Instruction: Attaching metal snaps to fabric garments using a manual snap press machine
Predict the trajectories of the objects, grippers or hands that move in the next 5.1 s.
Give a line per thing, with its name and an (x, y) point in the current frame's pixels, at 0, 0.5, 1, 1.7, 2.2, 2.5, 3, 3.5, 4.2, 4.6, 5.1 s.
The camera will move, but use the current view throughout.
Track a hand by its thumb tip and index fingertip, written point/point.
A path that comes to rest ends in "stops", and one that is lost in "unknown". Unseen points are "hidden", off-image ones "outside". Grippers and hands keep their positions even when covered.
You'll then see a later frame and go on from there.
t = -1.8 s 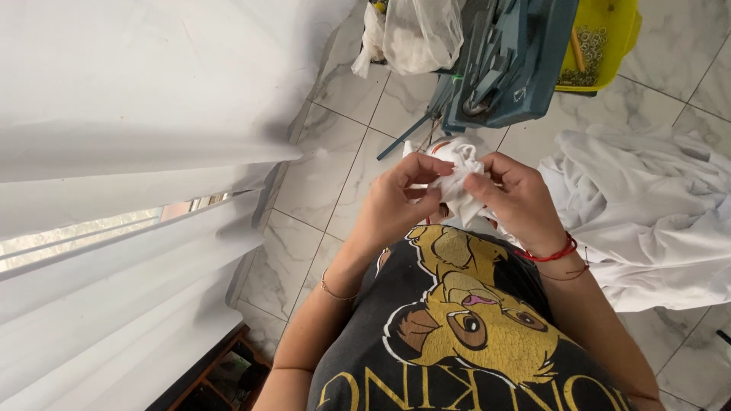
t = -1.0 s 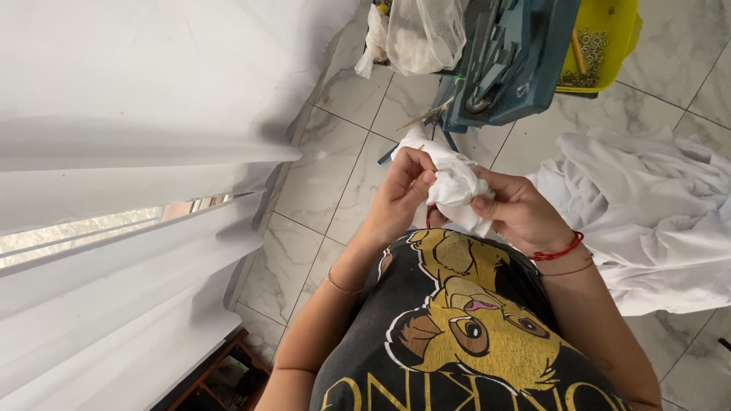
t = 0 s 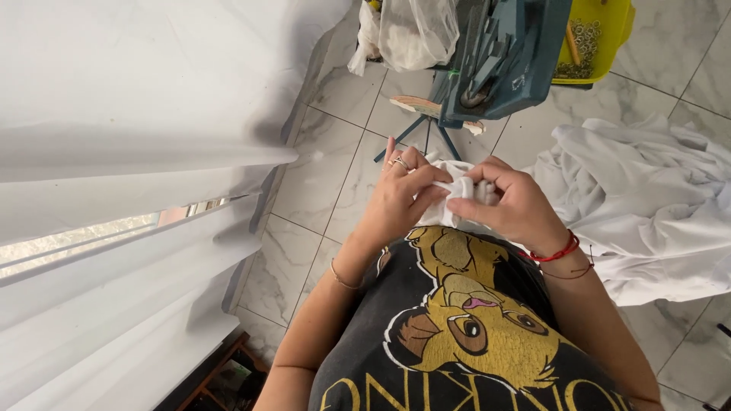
small white baby garment: (455, 192) (437, 206) (438, 209) (443, 175) (448, 179) (446, 176) (439, 172) (436, 172) (454, 182) (441, 180) (464, 192)
left hand: (449, 189)/(448, 179) (446, 193)/(448, 203) (441, 177)/(448, 194) (445, 192)/(432, 192) (438, 184)/(432, 185) (447, 188)/(430, 183) (422, 193)/(419, 194) (438, 206)/(432, 204) (427, 231)/(421, 223) (374, 179)/(363, 174) (460, 175)/(457, 168)
right hand: (449, 209)/(460, 192) (440, 222)/(441, 217) (443, 211)/(452, 212) (452, 185)/(449, 171) (465, 187)/(472, 167) (461, 188)/(468, 173) (469, 186)/(467, 191) (440, 183)/(448, 164) (499, 162)/(489, 146) (488, 153)/(478, 144) (477, 162)/(476, 145)

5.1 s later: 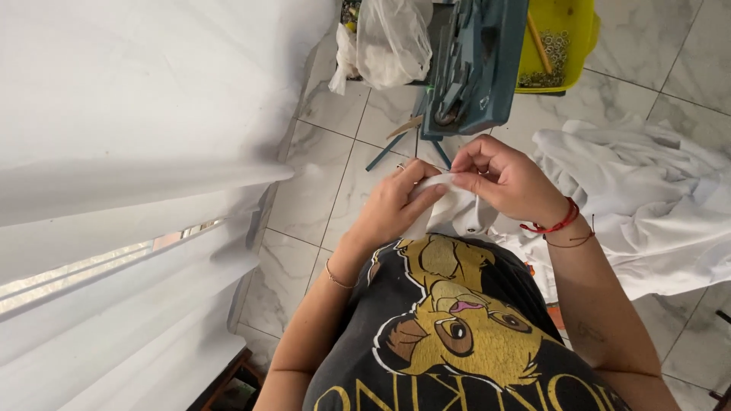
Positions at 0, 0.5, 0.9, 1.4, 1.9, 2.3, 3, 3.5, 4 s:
small white baby garment: (448, 205) (458, 187) (445, 163) (446, 171) (442, 176) (445, 179) (445, 175) (442, 173) (435, 174)
left hand: (442, 190)/(439, 182) (442, 182)/(445, 175) (439, 178)/(434, 182) (428, 181)/(423, 186) (430, 183)/(427, 189) (430, 187)/(432, 180) (429, 181)/(424, 188) (425, 179)/(419, 186) (423, 182)/(424, 176)
right hand: (457, 177)/(455, 160) (458, 171)/(471, 154) outside/(518, 15) outside/(515, 4) (485, 50)/(492, 51) (438, 130)/(441, 114) (529, 60)/(527, 59) (532, 61)/(531, 65) (451, 95)/(456, 103)

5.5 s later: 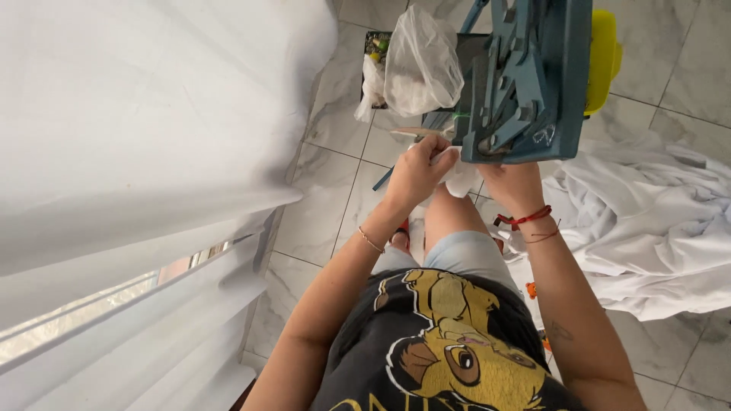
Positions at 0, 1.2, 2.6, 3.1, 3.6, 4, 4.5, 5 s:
small white baby garment: (459, 171) (458, 174) (483, 211) (474, 220) (480, 207) (472, 207) (466, 212) (464, 212)
left hand: (453, 153)/(447, 155) (450, 153)/(445, 154) (474, 198)/(468, 205) (465, 203)/(463, 204) (468, 198)/(459, 206) (462, 196)/(454, 204) (459, 194)/(451, 202) (455, 198)/(454, 198)
right hand: (475, 142)/(478, 132) (474, 155)/(475, 154) (527, 78)/(528, 84) (480, 151)/(488, 155) (549, 81)/(554, 85) (548, 89)/(553, 90) (540, 80)/(556, 101) (467, 141)/(472, 144)

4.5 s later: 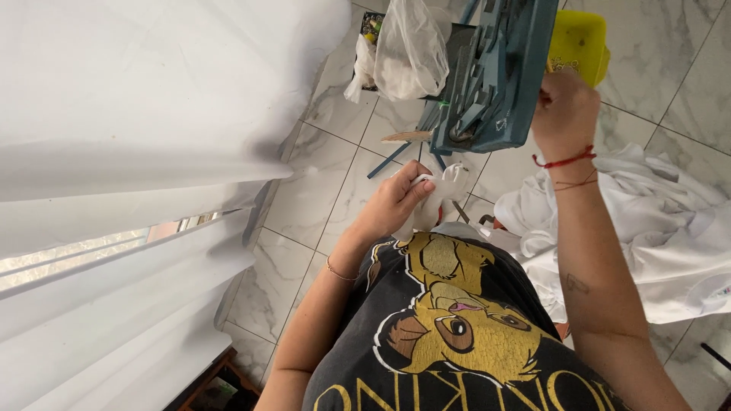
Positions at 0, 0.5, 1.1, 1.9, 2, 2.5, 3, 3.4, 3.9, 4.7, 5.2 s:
small white baby garment: (436, 200) (434, 200) (444, 203) (454, 210) (456, 210) (439, 186) (440, 169) (437, 161) (425, 159) (452, 181) (475, 189)
left hand: (430, 182)/(424, 189) (426, 185)/(427, 185) (416, 186)/(419, 180) (444, 219)/(438, 202) (444, 216)/(439, 198) (444, 181)/(442, 174) (436, 145)/(431, 145) (434, 143)/(430, 146) (436, 143)/(428, 148) (447, 183)/(447, 179) (461, 194)/(460, 188)
right hand: (523, 79)/(538, 101) (447, 132)/(452, 136) (473, 222)/(482, 205) (475, 215)/(466, 208) (473, 223)/(461, 204) (451, 181)/(452, 177) (447, 136)/(453, 129) (455, 127)/(458, 127) (452, 140)/(455, 141) (520, 84)/(525, 95) (508, 77)/(517, 99)

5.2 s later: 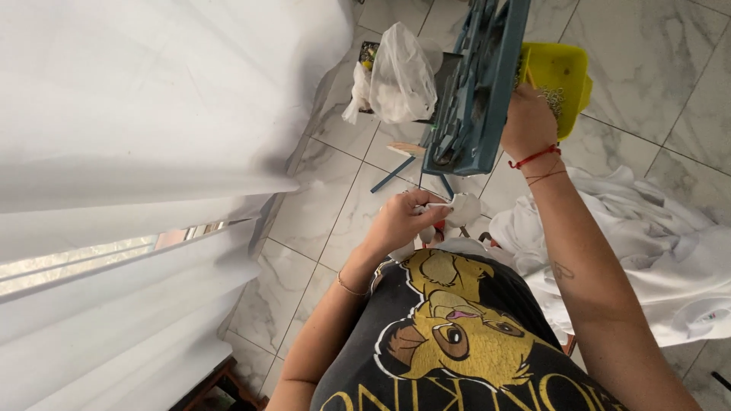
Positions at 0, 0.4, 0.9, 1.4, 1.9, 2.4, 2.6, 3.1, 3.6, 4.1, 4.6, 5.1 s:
small white baby garment: (459, 210) (457, 213) (457, 216) (454, 214) (456, 210) (448, 212) (448, 211) (436, 208) (428, 215) (414, 223) (416, 230) (428, 219)
left hand: (445, 214)/(446, 208) (448, 216)/(448, 212) (446, 219)/(447, 215) (443, 220)/(446, 215) (444, 211)/(444, 214) (439, 212)/(436, 217) (439, 211)/(437, 216) (431, 210)/(433, 206) (428, 209)/(430, 205) (417, 239)/(413, 220) (383, 250)/(388, 227) (417, 206)/(421, 202)
right hand: (495, 104)/(503, 124) (516, 109)/(515, 115) (505, 116)/(506, 121) (447, 170)/(445, 147) (537, 114)/(538, 115) (536, 114)/(538, 102) (541, 111)/(534, 109) (438, 161)/(448, 142) (425, 207)/(432, 188) (420, 234)/(427, 215) (446, 226)/(447, 217) (428, 210)/(433, 205)

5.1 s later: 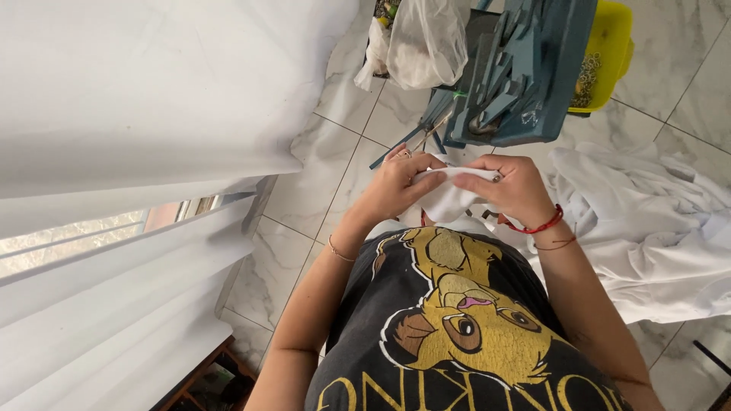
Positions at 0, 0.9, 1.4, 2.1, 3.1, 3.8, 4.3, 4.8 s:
small white baby garment: (452, 192) (448, 153) (453, 155) (447, 179) (444, 152) (462, 194) (450, 162) (461, 191)
left hand: (441, 178)/(445, 174) (448, 129)/(439, 136) (447, 126)/(438, 131) (415, 150)/(430, 151) (439, 183)/(468, 196) (453, 197)/(450, 199) (450, 201)/(452, 196) (436, 191)/(447, 194)
right hand: (453, 182)/(457, 177) (462, 119)/(468, 120) (470, 141)/(476, 138) (473, 183)/(477, 201) (549, 2)/(555, 21) (502, 82)/(501, 90) (516, 106)/(519, 100) (553, 73)/(564, 79)

